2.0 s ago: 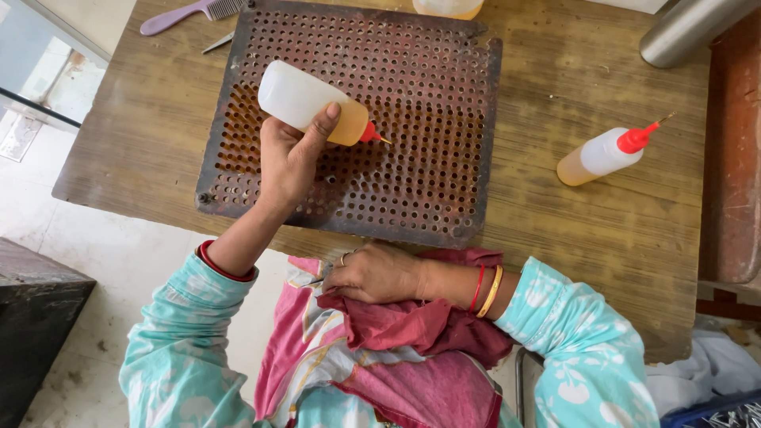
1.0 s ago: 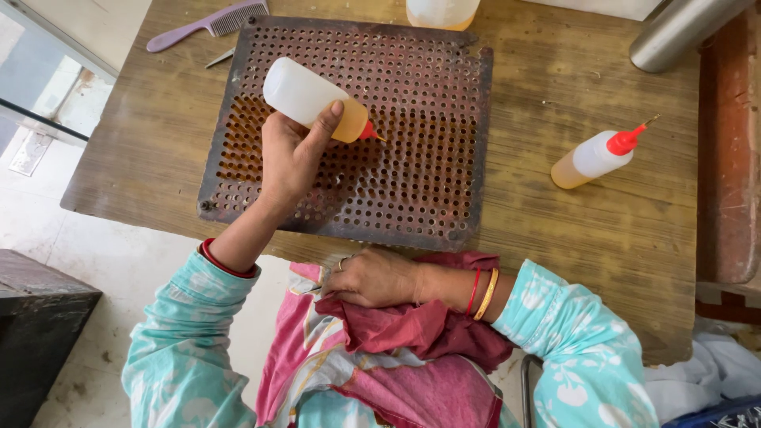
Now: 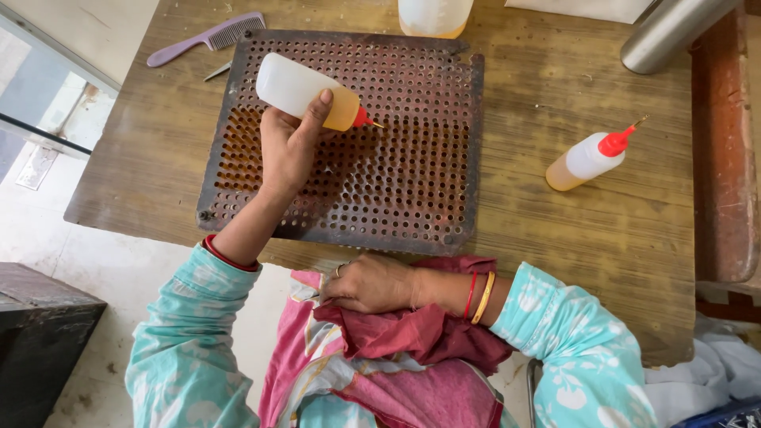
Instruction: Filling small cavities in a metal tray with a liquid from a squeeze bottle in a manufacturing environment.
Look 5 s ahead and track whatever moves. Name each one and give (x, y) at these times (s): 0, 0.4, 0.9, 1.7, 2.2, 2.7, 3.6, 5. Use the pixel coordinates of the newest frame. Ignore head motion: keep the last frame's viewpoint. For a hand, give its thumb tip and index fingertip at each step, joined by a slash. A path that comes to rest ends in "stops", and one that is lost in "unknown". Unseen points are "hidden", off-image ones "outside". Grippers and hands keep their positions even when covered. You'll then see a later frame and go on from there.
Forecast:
translucent squeeze bottle with red nozzle: (310, 93) (314, 90) (312, 82) (300, 86) (297, 93) (302, 95) (297, 106) (298, 122)
left hand: (326, 95)/(333, 96) (328, 93)/(336, 92) (327, 85)/(334, 88) (314, 86)/(324, 88) (313, 95)/(321, 96) (316, 98)/(324, 100) (314, 109)/(321, 112) (316, 128)/(323, 131)

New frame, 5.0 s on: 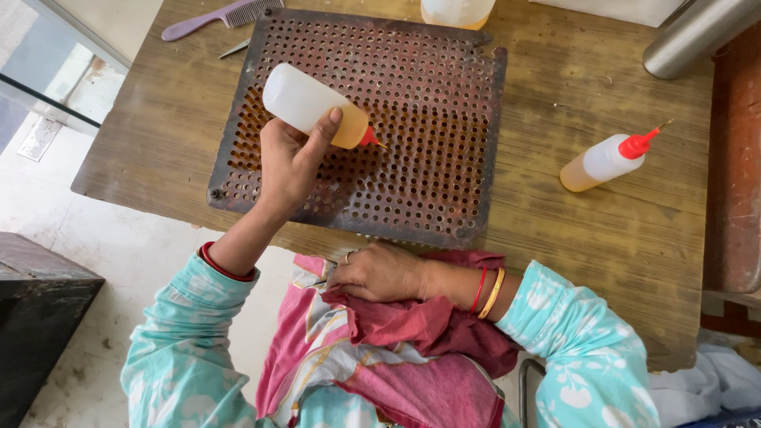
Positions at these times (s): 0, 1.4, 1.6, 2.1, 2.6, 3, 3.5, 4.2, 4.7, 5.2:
translucent squeeze bottle with red nozzle: (317, 107) (315, 122) (310, 127) (315, 130) (315, 136) (316, 139) (298, 137) (299, 126) (299, 121) (304, 121)
left hand: (336, 114)/(341, 118) (330, 128)/(337, 131) (328, 132)/(335, 135) (327, 137)/(336, 139) (328, 142)/(336, 145) (331, 145)/(335, 156) (313, 142)/(322, 144) (313, 133)/(323, 135) (316, 129)/(324, 131) (317, 125)/(325, 130)

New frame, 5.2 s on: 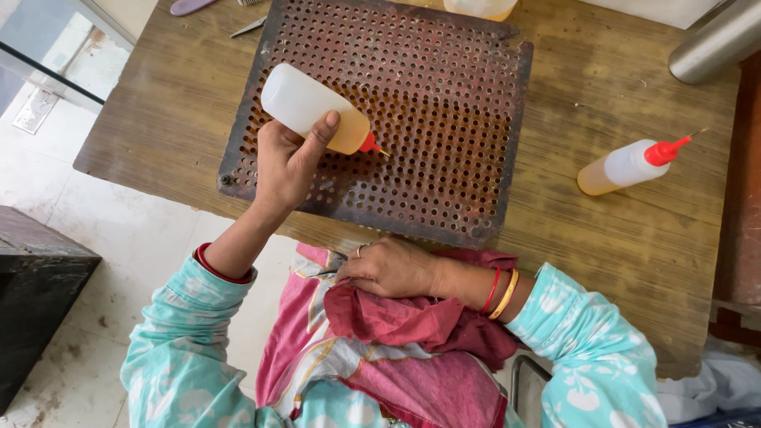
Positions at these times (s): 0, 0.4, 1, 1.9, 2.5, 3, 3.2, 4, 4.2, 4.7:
translucent squeeze bottle with red nozzle: (317, 109) (315, 102) (317, 95) (323, 80) (328, 70) (328, 67) (322, 63) (289, 84) (286, 141) (344, 134)
left hand: (332, 115)/(338, 119) (329, 107)/(338, 111) (334, 101)/(342, 107) (339, 84)/(344, 91) (343, 76)/(349, 80) (344, 71)/(349, 77) (338, 66)/(345, 69) (307, 85)/(320, 84) (283, 129)/(315, 122) (340, 122)/(395, 130)

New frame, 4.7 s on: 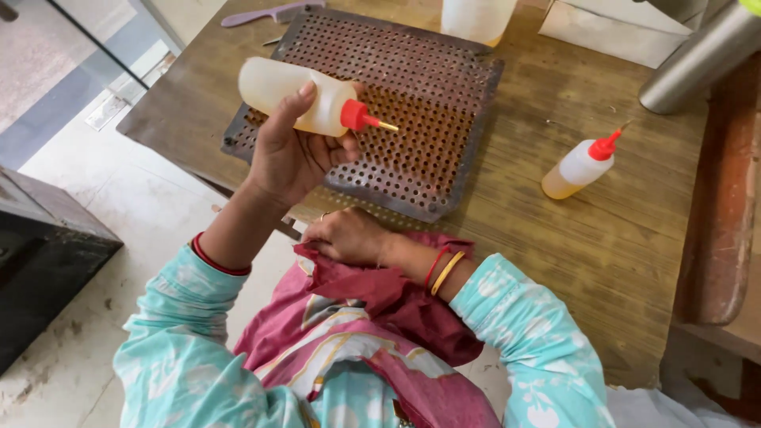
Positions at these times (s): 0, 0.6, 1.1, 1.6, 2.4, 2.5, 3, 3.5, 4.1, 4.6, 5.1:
translucent squeeze bottle with red nozzle: (303, 97) (284, 41) (301, 36) (310, 37) (305, 37) (304, 38) (304, 39) (299, 49) (300, 56) (292, 64) (298, 67)
left hand: (299, 85)/(348, 101) (293, 27)/(318, 52) (317, 32)/(327, 50) (325, 31)/(334, 50) (319, 29)/(330, 47) (319, 30)/(331, 48) (322, 36)/(330, 51) (315, 41)/(324, 57) (314, 50)/(322, 64) (310, 58)/(321, 71) (314, 66)/(321, 77)
right hand: (311, 249)/(306, 244) (324, 280)/(316, 277) (329, 271)/(309, 272) (325, 266)/(312, 266) (323, 265)/(312, 264) (324, 266)/(314, 265) (324, 267)/(314, 262) (326, 267)/(313, 261) (321, 264)/(311, 259) stops

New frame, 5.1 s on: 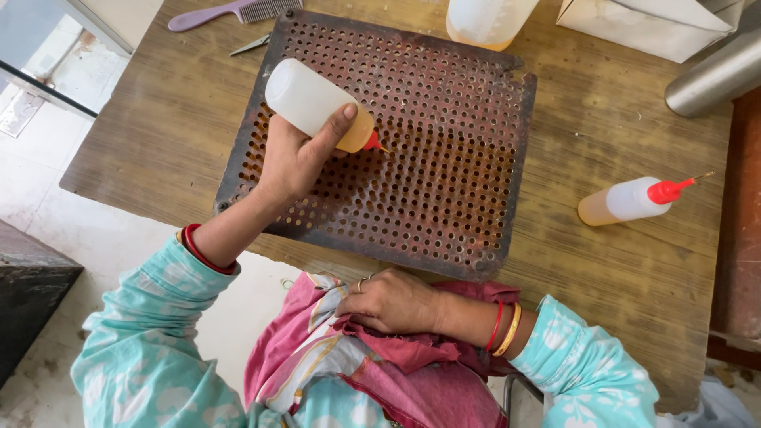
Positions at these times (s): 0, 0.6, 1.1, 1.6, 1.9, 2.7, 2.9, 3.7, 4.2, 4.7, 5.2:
translucent squeeze bottle with red nozzle: (322, 107) (320, 117) (314, 130) (315, 136) (314, 140) (309, 148) (309, 151) (300, 152) (300, 151) (298, 143) (302, 140)
left hand: (346, 111)/(346, 113) (347, 121)/(345, 122) (341, 134)/(340, 134) (344, 141)/(342, 141) (339, 145)/(338, 143) (337, 155)/(338, 150) (337, 159)/(334, 153) (333, 166)/(331, 155) (327, 157)/(327, 153) (327, 150)/(327, 147) (332, 149)/(331, 144)

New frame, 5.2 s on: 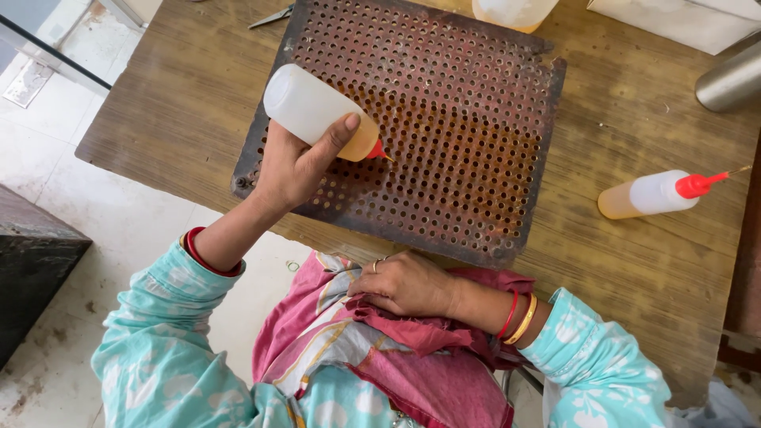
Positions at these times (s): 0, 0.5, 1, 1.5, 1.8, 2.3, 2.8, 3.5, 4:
translucent squeeze bottle with red nozzle: (323, 114) (325, 113) (326, 104) (329, 93) (331, 92) (332, 85) (333, 78) (336, 66) (343, 65)
left hand: (355, 125)/(352, 121) (354, 118)/(350, 116) (354, 109)/(350, 109) (357, 97)/(354, 98) (358, 96)/(356, 97) (361, 88)/(357, 91) (365, 82)/(362, 86) (368, 70)/(363, 75) (370, 64)/(366, 70)

